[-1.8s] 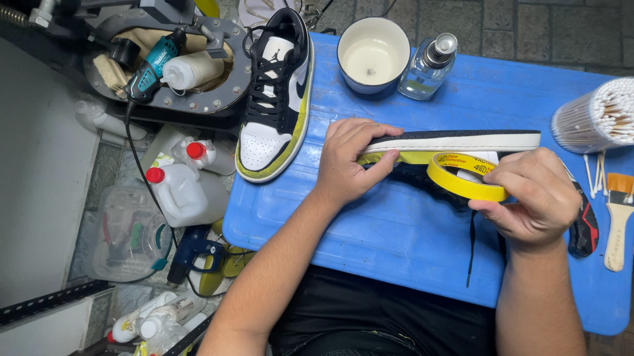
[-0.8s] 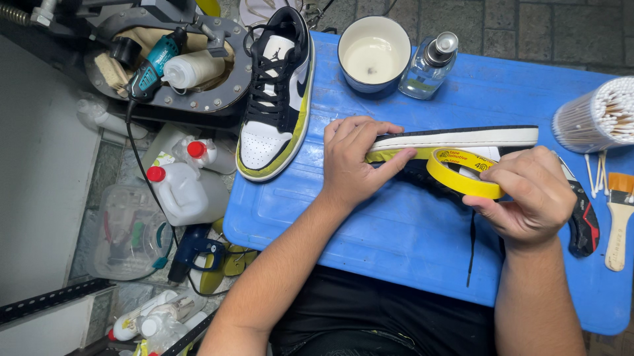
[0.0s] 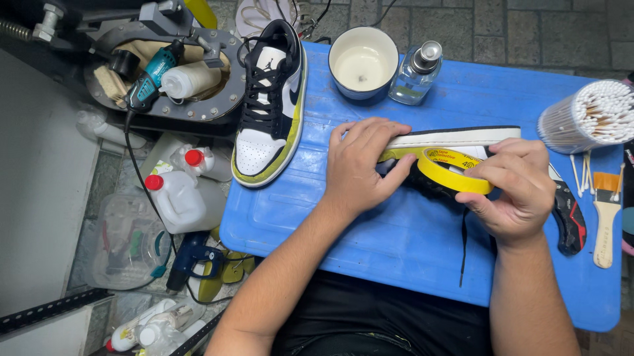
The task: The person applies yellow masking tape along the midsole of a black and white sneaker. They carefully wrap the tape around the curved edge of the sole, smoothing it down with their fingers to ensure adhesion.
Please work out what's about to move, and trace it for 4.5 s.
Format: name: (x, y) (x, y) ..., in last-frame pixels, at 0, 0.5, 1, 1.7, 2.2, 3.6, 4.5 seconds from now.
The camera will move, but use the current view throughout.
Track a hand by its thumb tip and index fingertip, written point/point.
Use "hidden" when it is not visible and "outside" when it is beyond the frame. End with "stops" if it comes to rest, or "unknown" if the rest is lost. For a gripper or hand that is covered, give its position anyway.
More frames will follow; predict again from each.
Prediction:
black and white sneaker: (424, 152) (434, 157) stops
yellow masking tape roll: (456, 170) (476, 180) (489, 175) (498, 176) (500, 175) (493, 176) (494, 174)
right hand: (449, 197)/(471, 174) (464, 204)/(484, 184) (466, 188)/(493, 166) (494, 168)/(519, 159) (516, 178)/(532, 160) stops

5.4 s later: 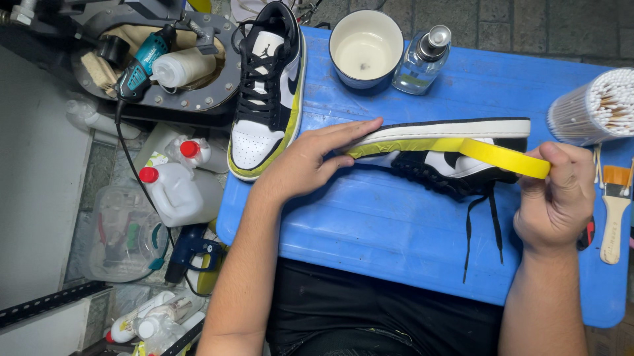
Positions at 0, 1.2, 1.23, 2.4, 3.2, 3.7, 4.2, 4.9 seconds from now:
black and white sneaker: (432, 151) (441, 157) stops
yellow masking tape roll: (504, 158) (494, 173) (494, 173) (512, 188) (510, 189) (508, 189) (511, 187) (509, 182)
left hand: (353, 167)/(381, 118) (430, 150)/(421, 125) (430, 150)/(420, 126) (430, 157)/(429, 132) (432, 159)/(426, 135) (434, 160)/(426, 133) stops
right hand: (522, 167)/(542, 149) (513, 177)/(529, 157) (512, 178)/(527, 158) (537, 193)/(550, 173) (543, 213)/(549, 173) (540, 213)/(542, 174) (545, 211)/(553, 171) (537, 205)/(552, 182)

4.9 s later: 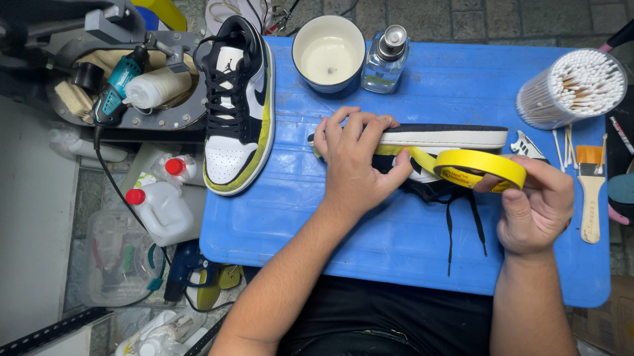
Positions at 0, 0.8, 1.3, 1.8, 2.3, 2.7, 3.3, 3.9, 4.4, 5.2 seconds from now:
yellow masking tape roll: (479, 170) (478, 181) (494, 165) (493, 164) (492, 163) (491, 166) (489, 167) (487, 167) (492, 175) (493, 188)
left hand: (405, 156)/(393, 126) (398, 149)/(394, 125) (400, 153)/(393, 126) (401, 152)/(392, 125) (405, 152)/(392, 126) (408, 152)/(393, 126) (416, 155)/(396, 126) (419, 154)/(411, 128) (426, 157)/(434, 128) (406, 160)/(407, 137)
right hand: (508, 191)/(520, 167) (517, 198)/(518, 172) (528, 185)/(534, 158) (526, 179)/(531, 156) (526, 177)/(531, 154) (521, 179)/(531, 159) (517, 179)/(524, 159) (506, 172)/(521, 155) (504, 172)/(527, 159) (502, 181)/(512, 184)

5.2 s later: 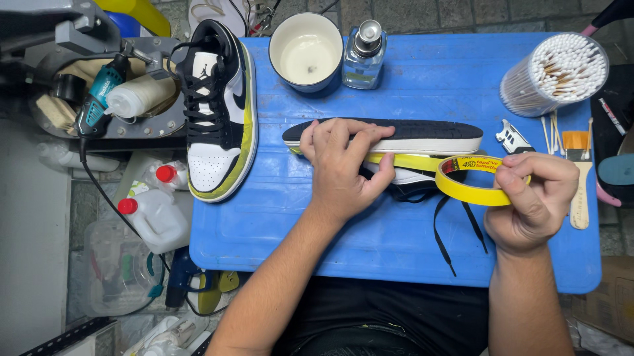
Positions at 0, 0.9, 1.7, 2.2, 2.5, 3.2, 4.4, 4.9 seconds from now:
yellow masking tape roll: (479, 179) (484, 183) (486, 189) (485, 186) (487, 186) (490, 183) stops
left hand: (390, 156)/(389, 132) (403, 160)/(387, 137) (419, 163)/(409, 133) (417, 159)/(406, 133) stops
right hand: (488, 171)/(497, 174) (497, 181)/(491, 180) (498, 172)/(539, 143) (490, 165)/(492, 164) (496, 163)/(491, 164) (506, 164)/(502, 164) (514, 166)/(506, 167) (514, 164)/(508, 166)

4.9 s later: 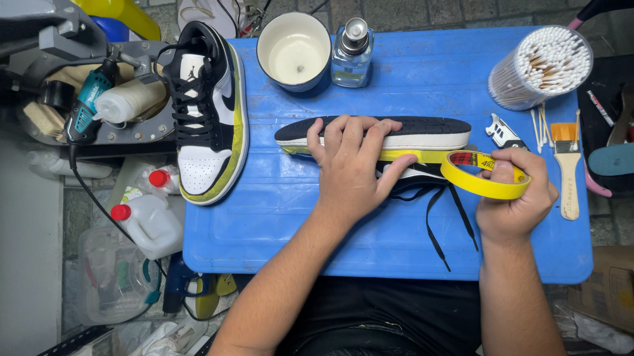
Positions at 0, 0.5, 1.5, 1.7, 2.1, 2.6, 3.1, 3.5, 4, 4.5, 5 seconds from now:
yellow masking tape roll: (484, 174) (486, 174) (491, 191) (484, 211) (486, 206) (494, 189) (496, 182) (495, 179) stops
left hand: (411, 158)/(393, 127) (408, 153)/(395, 130) (430, 171)/(415, 133) (432, 177)/(423, 131) (424, 171)/(418, 133) (420, 166)/(415, 133) (422, 161)/(416, 133) (422, 160)/(417, 134) unknown
right hand: (505, 157)/(499, 159) (501, 156)/(499, 159) (511, 176)/(509, 174) (503, 196)/(508, 183) (506, 191)/(511, 179) (517, 174)/(511, 172) (516, 168)/(511, 169) (516, 167)/(511, 167) (519, 166)/(511, 170) (520, 166)/(513, 168) (511, 159)/(512, 164)

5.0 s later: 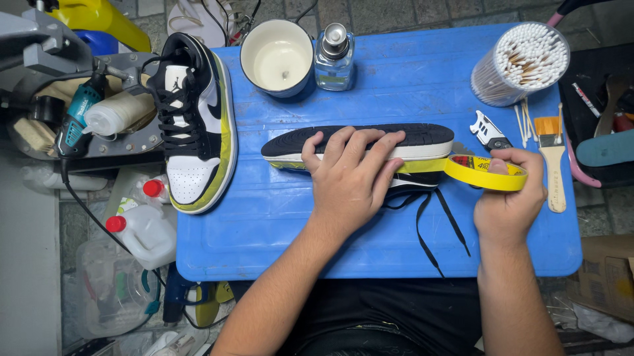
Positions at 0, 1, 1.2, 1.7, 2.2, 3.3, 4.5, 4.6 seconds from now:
black and white sneaker: (367, 155) (364, 161) (365, 161) (355, 163) (354, 160) (361, 161) (366, 161) (366, 160)
left hand: (398, 158)/(399, 133) (332, 176)/(324, 141) (338, 179)/(323, 146) (414, 214)/(420, 136) (406, 197)/(410, 144) (415, 202)/(416, 152) (425, 205)/(419, 158) (424, 205)/(419, 159)
right hand: (496, 155)/(497, 160) (479, 159)/(490, 152) (467, 161)/(476, 151) (467, 164)/(472, 154) (470, 169)/(476, 160) (478, 164)/(486, 157) stops

